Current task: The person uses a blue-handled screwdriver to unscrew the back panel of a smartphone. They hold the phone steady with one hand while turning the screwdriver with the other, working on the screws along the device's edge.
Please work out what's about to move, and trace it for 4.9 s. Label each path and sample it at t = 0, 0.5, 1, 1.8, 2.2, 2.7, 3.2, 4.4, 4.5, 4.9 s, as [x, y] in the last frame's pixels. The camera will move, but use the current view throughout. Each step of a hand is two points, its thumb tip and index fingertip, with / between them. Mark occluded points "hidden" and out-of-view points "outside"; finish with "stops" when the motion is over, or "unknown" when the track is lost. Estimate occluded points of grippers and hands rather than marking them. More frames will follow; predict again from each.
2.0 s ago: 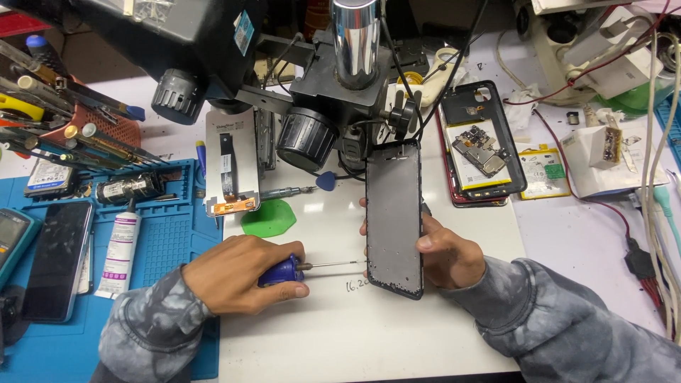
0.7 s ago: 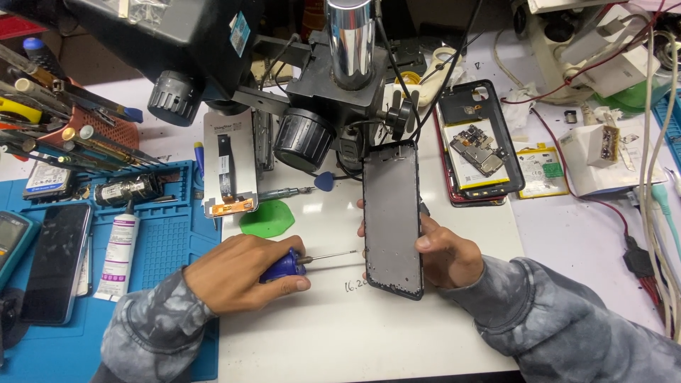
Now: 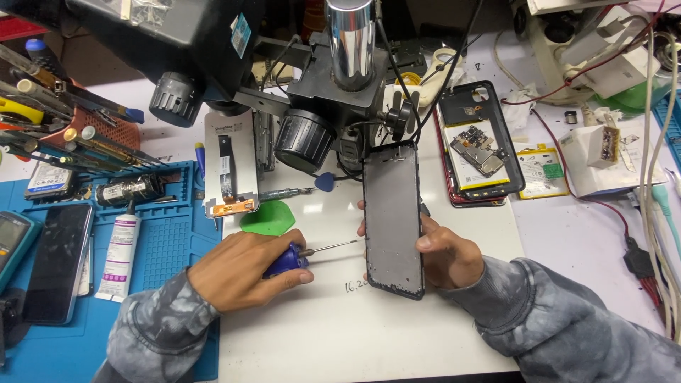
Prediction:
blue-handled screwdriver: [291, 257] [291, 257] [289, 260] [289, 264] [290, 274] [289, 271] [290, 272] [289, 278] [286, 274] [287, 272]
smartphone frame with grey panel: [394, 220] [393, 225] [392, 234] [391, 235] [393, 231] [393, 232] [394, 231] [394, 231] [394, 236] [404, 234]
left hand: [310, 277]/[298, 257] [309, 277]/[299, 257] [307, 280]/[301, 258] [304, 286]/[303, 261] [309, 295]/[298, 277] [308, 293]/[300, 272] [308, 294]/[300, 273] [308, 302]/[296, 285] [305, 298]/[294, 275] [300, 296]/[288, 283]
right hand: [423, 246]/[367, 204] [424, 251]/[365, 212] [424, 267]/[364, 220] [423, 266]/[364, 222] [425, 261]/[363, 215] [425, 261]/[364, 215] [426, 262]/[366, 213] [424, 265]/[366, 212] [425, 269]/[363, 217] [401, 248]/[362, 214]

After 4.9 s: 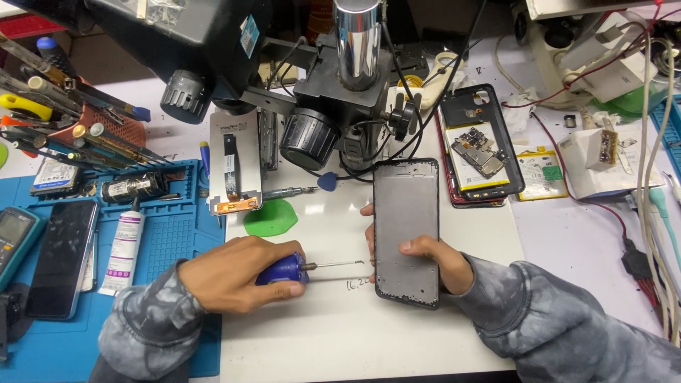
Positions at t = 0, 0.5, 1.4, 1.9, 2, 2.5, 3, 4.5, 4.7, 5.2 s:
blue-handled screwdriver: [291, 268] [292, 284] [294, 286] [295, 287] [295, 287] [298, 290] stops
left hand: [303, 291]/[291, 279] [308, 308]/[287, 292] [310, 310]/[294, 293] [310, 312]/[292, 293] [311, 312]/[294, 293] [314, 318]/[296, 296] stops
right hand: [404, 245]/[365, 212] [398, 237]/[374, 211] [391, 246]/[372, 213] [388, 248]/[371, 214] [387, 250]/[371, 214] stops

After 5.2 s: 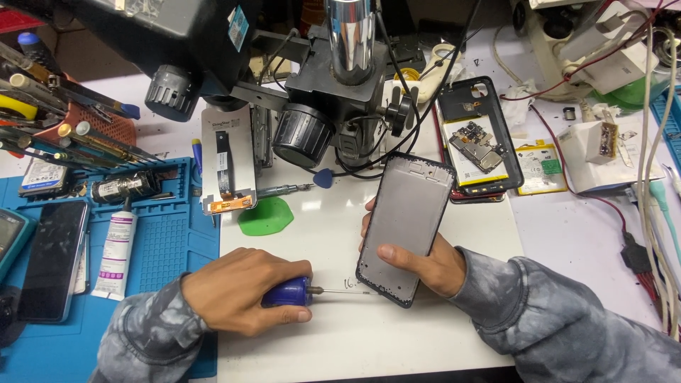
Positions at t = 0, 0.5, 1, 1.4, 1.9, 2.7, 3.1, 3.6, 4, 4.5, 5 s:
blue-handled screwdriver: [297, 290] [296, 290] [293, 291] [292, 289] [292, 288] [290, 287] [288, 285] [288, 285] [289, 283] [286, 270] [274, 257]
smartphone frame with grey panel: [405, 228] [406, 228] [409, 228] [409, 228] [409, 230] [409, 230] [411, 229] [416, 225] [415, 227] [397, 231] [385, 237]
left hand: [312, 318]/[296, 296] [311, 318]/[292, 296] [311, 317]/[293, 295] [308, 318]/[292, 294] [307, 315]/[291, 294] [306, 313]/[290, 292] [304, 311]/[290, 291] [304, 312]/[285, 292] [306, 309]/[288, 291] [301, 294]/[284, 280] [288, 276]/[289, 259]
right hand: [383, 250]/[371, 210] [385, 249]/[371, 210] [388, 248]/[372, 209] [388, 251]/[372, 209] [388, 256]/[371, 211] [389, 255]/[370, 212] [393, 251]/[371, 211] [401, 244]/[375, 207] [400, 251]/[372, 210] [382, 247]/[355, 215] [347, 267]/[343, 236]

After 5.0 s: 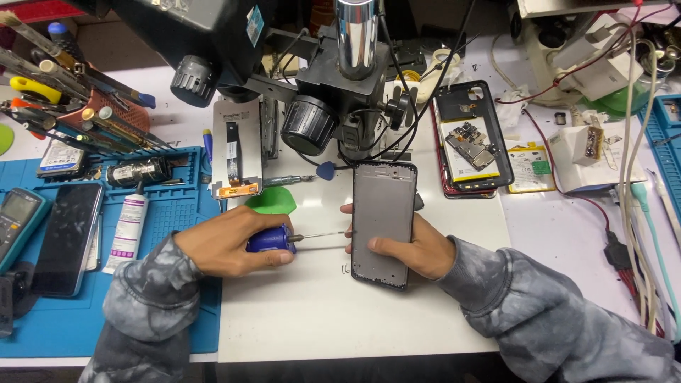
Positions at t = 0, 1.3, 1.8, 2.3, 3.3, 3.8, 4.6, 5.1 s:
smartphone frame with grey panel: [383, 223] [386, 228] stops
left hand: [292, 256]/[292, 243] [294, 257]/[290, 249] [292, 254]/[290, 246] [293, 255]/[285, 251] [295, 253]/[287, 253] [292, 252]/[287, 249] [288, 252]/[289, 241] [289, 242]/[285, 233]
right hand: [346, 247]/[344, 223] [344, 249]/[348, 219] [373, 257]/[351, 222] [359, 267]/[342, 235] [440, 206]/[341, 212] [448, 195]/[346, 213] [449, 199]/[349, 226] [445, 203]/[348, 235]

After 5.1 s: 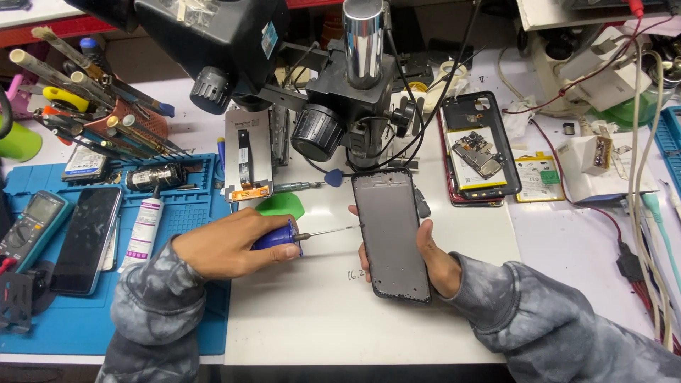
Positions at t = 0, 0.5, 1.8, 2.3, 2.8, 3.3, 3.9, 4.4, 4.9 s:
blue-handled screwdriver: [285, 236] [282, 237] [291, 254] [292, 262] [288, 253] [286, 246] [286, 244] [289, 246] [295, 261]
smartphone frame with grey panel: [390, 236] [391, 234] [391, 229] [392, 227] [391, 228] [390, 228] [390, 227] [392, 226] [395, 223]
left hand: [294, 245]/[291, 237] [295, 247]/[287, 236] [303, 268]/[292, 267] [304, 278]/[293, 275] [299, 267]/[290, 264] [297, 261]/[296, 254] [296, 257]/[295, 249] [302, 261]/[300, 252] [308, 278]/[292, 275]
right hand: [447, 208]/[352, 240] [452, 213]/[356, 242] [440, 200]/[356, 228] [437, 200]/[355, 227] [436, 202]/[357, 227] [442, 203]/[358, 227] [445, 204]/[359, 224] [441, 203]/[359, 226] [435, 205]/[362, 211]

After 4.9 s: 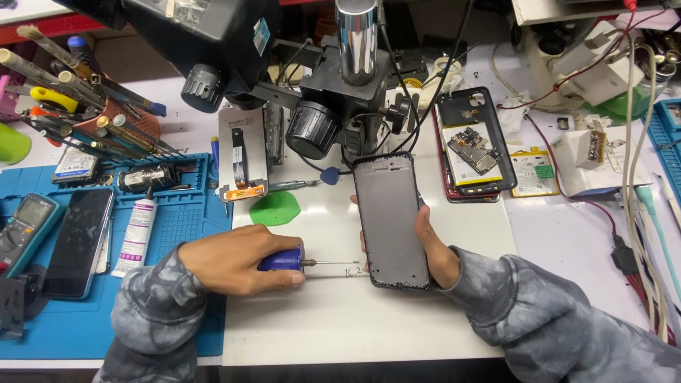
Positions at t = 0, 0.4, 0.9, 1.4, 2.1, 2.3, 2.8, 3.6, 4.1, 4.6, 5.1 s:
blue-handled screwdriver: [291, 261] [289, 260] [283, 241] [280, 237] [279, 230] [278, 227] [281, 231] [276, 229] [275, 229] [277, 232] [282, 238]
left hand: [304, 278]/[288, 274] [302, 276]/[290, 272] [290, 256]/[289, 247] [295, 246]/[286, 237] [293, 234]/[283, 231] [292, 231]/[281, 228] [294, 238]/[283, 235] [294, 239]/[280, 233] [292, 233]/[279, 231] [292, 236]/[281, 235] [296, 249]/[284, 246]
right hand: [431, 202]/[357, 209] [433, 195]/[354, 224] [441, 203]/[354, 219] [438, 210]/[352, 226] [443, 206]/[350, 238] [436, 203]/[344, 236] [438, 202]/[349, 236] [433, 199]/[347, 235] [438, 202]/[354, 237] [434, 198]/[351, 237] [426, 196]/[348, 234]

